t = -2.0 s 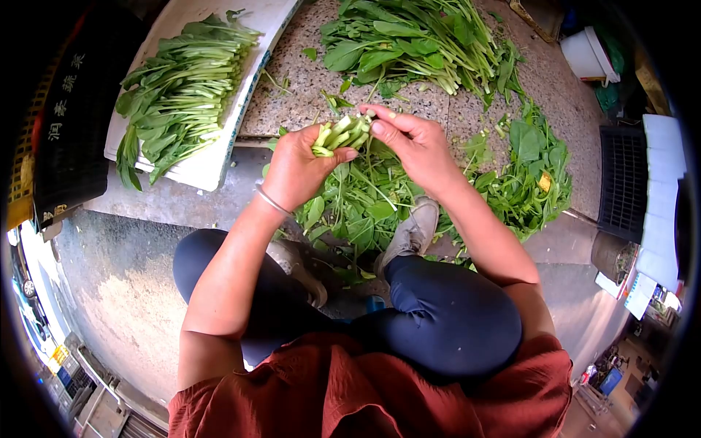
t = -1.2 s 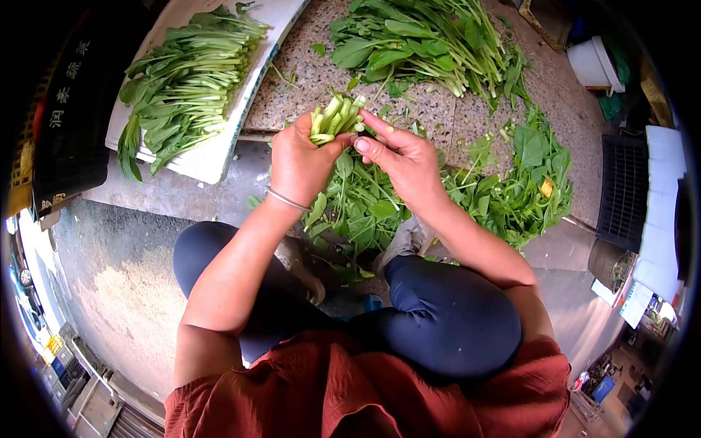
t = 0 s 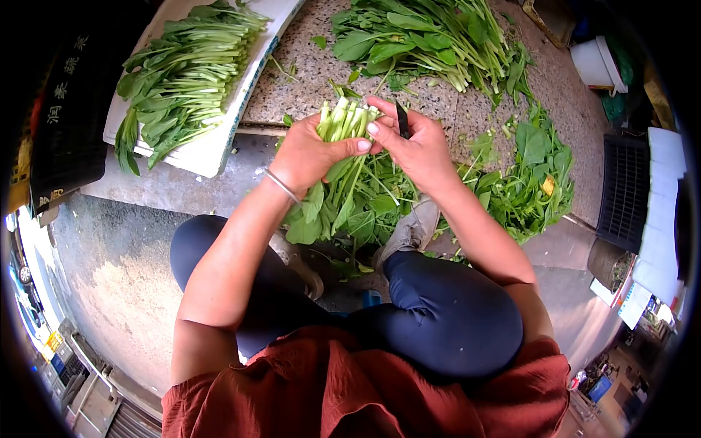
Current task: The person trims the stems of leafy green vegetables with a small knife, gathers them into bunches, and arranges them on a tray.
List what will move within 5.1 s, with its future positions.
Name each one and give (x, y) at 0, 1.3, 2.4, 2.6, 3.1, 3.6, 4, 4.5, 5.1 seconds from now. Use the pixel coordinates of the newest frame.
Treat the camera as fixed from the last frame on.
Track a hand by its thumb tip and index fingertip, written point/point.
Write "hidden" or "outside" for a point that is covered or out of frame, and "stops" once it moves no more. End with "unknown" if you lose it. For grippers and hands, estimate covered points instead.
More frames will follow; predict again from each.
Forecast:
bunch of trimmed leafy greens: (334, 164) (352, 174) (355, 146) (352, 151) (348, 143) (338, 146) (343, 145) (338, 154) (323, 145)
small knife with teal handle: (403, 124) (399, 131) (492, 97) (446, 113) (460, 120) (406, 117) (398, 131) (419, 146) (449, 122)
leafy green stalk: hidden hidden (448, 46) (388, 96) (392, 90) (382, 116) hidden hidden hidden
left hand: (372, 143)/(361, 124) (382, 184)/(368, 159) (374, 157)/(365, 145) (364, 164)/(354, 148) (363, 140)/(357, 119) (368, 145)/(360, 131) (366, 147)/(353, 130) (370, 147)/(360, 131) (343, 110)/(337, 108)
right hand: (372, 127)/(370, 109) (364, 142)/(359, 131) (481, 85)/(487, 77) (429, 112)/(432, 104) (432, 115)/(438, 96) (409, 117)/(399, 105) (389, 136)/(383, 105) (406, 117)/(396, 102) (430, 122)/(443, 114)

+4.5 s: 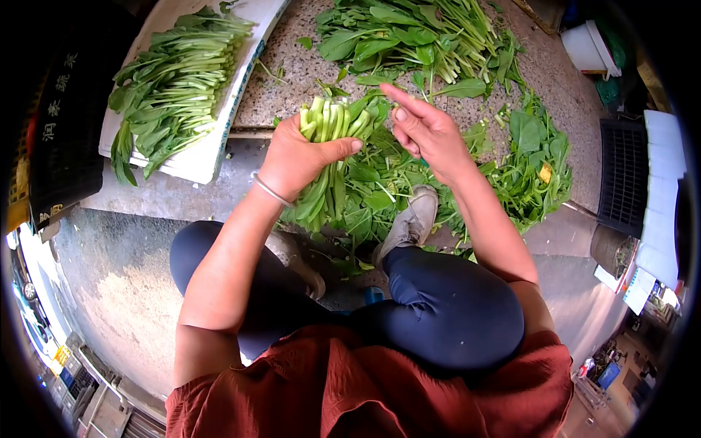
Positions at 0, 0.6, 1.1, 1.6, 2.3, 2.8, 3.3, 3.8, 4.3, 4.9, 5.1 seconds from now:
bunch of trimmed leafy greens: (326, 153) (310, 145) (327, 129) (323, 150) (324, 147) (329, 146) (331, 167) (340, 161) (338, 166) (333, 170) (330, 165)
small knife with teal handle: (407, 140) (439, 114) (424, 129) (416, 128) (392, 131) (409, 123) (501, 64) (450, 17) (419, 47) (386, 51) (422, 83)
thin leafy green stalk: (396, 90) (394, 95) (380, 125) (375, 125) (368, 125) (379, 103) hidden hidden hidden hidden hidden
handful of untrimmed leafy greens: hidden hidden hidden hidden hidden hidden (413, 29) (411, 11) (387, 44) (367, 51) (376, 78)
left hand: (358, 144)/(347, 129) (327, 109)/(323, 107) (348, 136)/(340, 120) (355, 150)/(348, 135) (350, 142)/(343, 129) (352, 147)/(345, 130) (360, 156)/(355, 136) (367, 155)/(360, 139) (364, 162)/(359, 143) (364, 166)/(355, 146) (359, 157)/(352, 139)
right hand: (392, 112)/(381, 97) (420, 116)/(433, 107) (401, 140)/(403, 128) (383, 147)/(381, 124) (380, 136)/(368, 111) (378, 133)/(379, 125) (490, 56)/(490, 50) (427, 24)/(448, 8) (400, 67)/(423, 40) (397, 64)/(388, 39) (409, 94)/(410, 50)

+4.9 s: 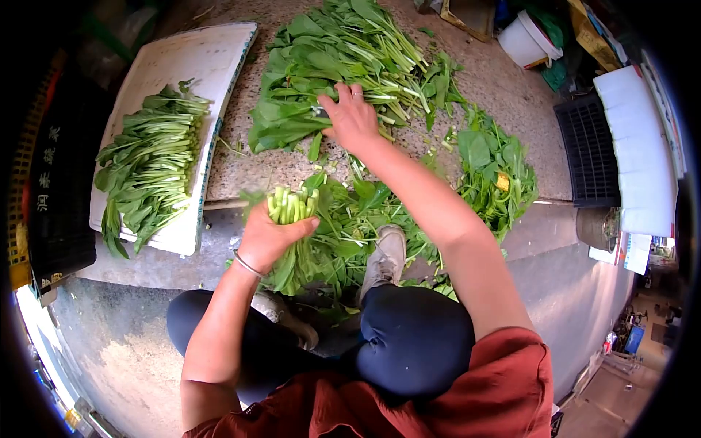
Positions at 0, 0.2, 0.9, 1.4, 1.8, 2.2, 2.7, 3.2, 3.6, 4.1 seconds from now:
bunch of trimmed leafy greens: (290, 232) (287, 227) (293, 229) (290, 224) (287, 222) (295, 216) (268, 218) (283, 234) stops
small knife with teal handle: (324, 111) (356, 135) (402, 116) (423, 116) (420, 124) (429, 122) (401, 147) (359, 170) (333, 191) (330, 193)
handful of untrimmed leafy greens: (307, 115) (312, 143) (312, 143) (312, 143) (312, 143) (312, 143) hidden hidden hidden hidden
leafy green stalk: hidden hidden (352, 109) (355, 116) (354, 117) (351, 117) (339, 187) (324, 232) stops
left hand: (315, 224)/(305, 207) (309, 217)/(302, 202) (316, 219)/(308, 202) (311, 216)/(302, 203) (311, 213)/(302, 202) (313, 215)/(305, 205) (289, 212)/(287, 190) (302, 218)/(306, 192) (300, 217)/(299, 192) (299, 221)/(300, 195)
right hand: (336, 120)/(324, 99) (347, 148)/(339, 108) (389, 120)/(392, 102) (398, 118)/(396, 109) (395, 125)/(392, 108) (399, 116)/(397, 107) (370, 169)/(365, 154) (327, 193)/(323, 179) (323, 198)/(315, 184) (321, 202)/(319, 196)

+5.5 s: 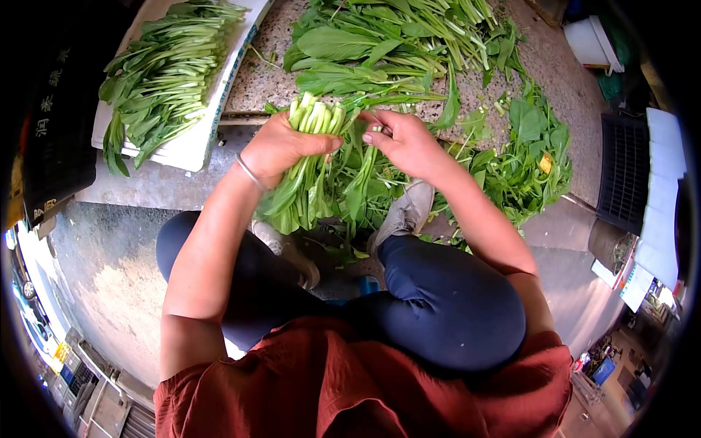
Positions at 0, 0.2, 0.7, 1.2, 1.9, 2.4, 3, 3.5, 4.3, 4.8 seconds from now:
bunch of trimmed leafy greens: (309, 159) (311, 160) (313, 163) (317, 174) (313, 173) (312, 169) (343, 153) (345, 158) (316, 184) (323, 149)
small knife with teal handle: (379, 129) (375, 130) (369, 129) (393, 118) (399, 158) (458, 104) (418, 151) (415, 133) (392, 127) (426, 97)
leafy green stalk: (359, 175) (353, 176) (352, 176) (341, 174) hidden hidden hidden hidden hidden hidden
leafy green stalk: hidden hidden hidden hidden (386, 100) (389, 96) (369, 123) (364, 131) hidden hidden
left hand: (338, 146)/(339, 123) (340, 146)/(345, 121) (343, 149)/(347, 123) (345, 156)/(352, 134) (342, 156)/(353, 134) (340, 156)/(343, 132) (361, 170)/(358, 152) (360, 181)/(357, 162) (344, 172)/(347, 148) (336, 163)/(329, 146)
right hand: (364, 137)/(362, 124) (356, 137)/(354, 125) (356, 140)/(352, 126) (361, 129)/(348, 111) (373, 123)/(356, 125) (441, 107)/(445, 99) (411, 113)/(376, 111) (381, 130)/(374, 117) (357, 146)/(356, 134) (418, 100)/(422, 87)

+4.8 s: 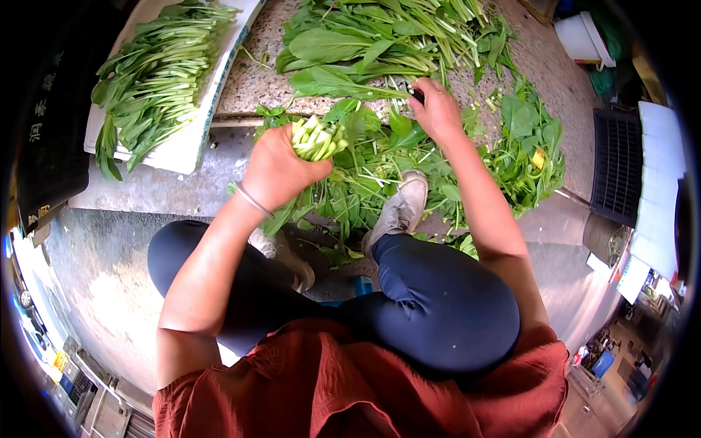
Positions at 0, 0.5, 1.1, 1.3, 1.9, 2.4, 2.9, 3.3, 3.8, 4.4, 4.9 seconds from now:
bunch of trimmed leafy greens: (315, 148) (323, 151) (309, 158) (308, 167) (328, 154) (325, 151) (309, 171) (313, 170) (313, 174) (332, 157) (315, 150)
small knife with teal handle: (417, 95) (398, 126) (372, 130) (435, 82) (429, 109) (391, 129) (366, 129) (391, 123) (429, 91) (433, 108) (379, 152)
leafy green stalk: (350, 88) (349, 126) hidden hidden hidden hidden hidden hidden hidden hidden hidden
leafy green stalk: hidden hidden (356, 71) (356, 71) (317, 104) (295, 132) hidden hidden hidden hidden hidden
leafy green stalk: hidden hidden hidden hidden hidden (354, 59) (354, 59) (354, 59) (357, 59) (339, 74) (335, 119)
left hand: (329, 161)/(321, 144) (343, 173)/(341, 150) (336, 162)/(330, 142) (328, 158)/(320, 120) (342, 176)/(339, 147) (331, 171)/(335, 137) (333, 159)/(331, 133) (337, 163)/(335, 144) (338, 165)/(330, 130) (337, 169)/(335, 137) (335, 161)/(328, 141)
right hand: (410, 98)/(413, 85) (380, 115)/(359, 114) (370, 128)/(356, 130) (408, 79)/(425, 69) (397, 109)/(396, 107) (360, 133)/(353, 128) (363, 132)/(345, 112) (359, 127)/(355, 121) (412, 91)/(418, 85) (408, 98)/(404, 102) (360, 125)/(338, 113)

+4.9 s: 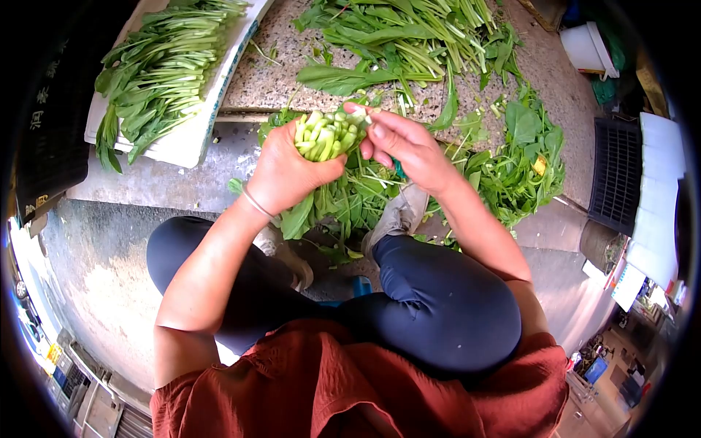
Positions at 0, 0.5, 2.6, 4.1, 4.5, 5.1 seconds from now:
bunch of trimmed leafy greens: (325, 148) (330, 151) (325, 165) (333, 151) (339, 160) (327, 176)
small knife with teal handle: (389, 153) (396, 155) (399, 156) (379, 124) (400, 133) (398, 126)
leafy green stalk: (356, 78) (356, 78) (356, 78) (356, 124) (370, 135) hidden
left hand: (345, 160)/(339, 140) (352, 162)/(346, 142) (349, 162)/(348, 140) (350, 177)/(349, 144) (352, 186)/(358, 153) (349, 166)/(350, 135)
right hand: (372, 126)/(349, 112) (379, 123)/(359, 117) (379, 125)/(350, 116) (376, 130)/(355, 112) (387, 122)/(367, 113) (367, 133)/(365, 132)

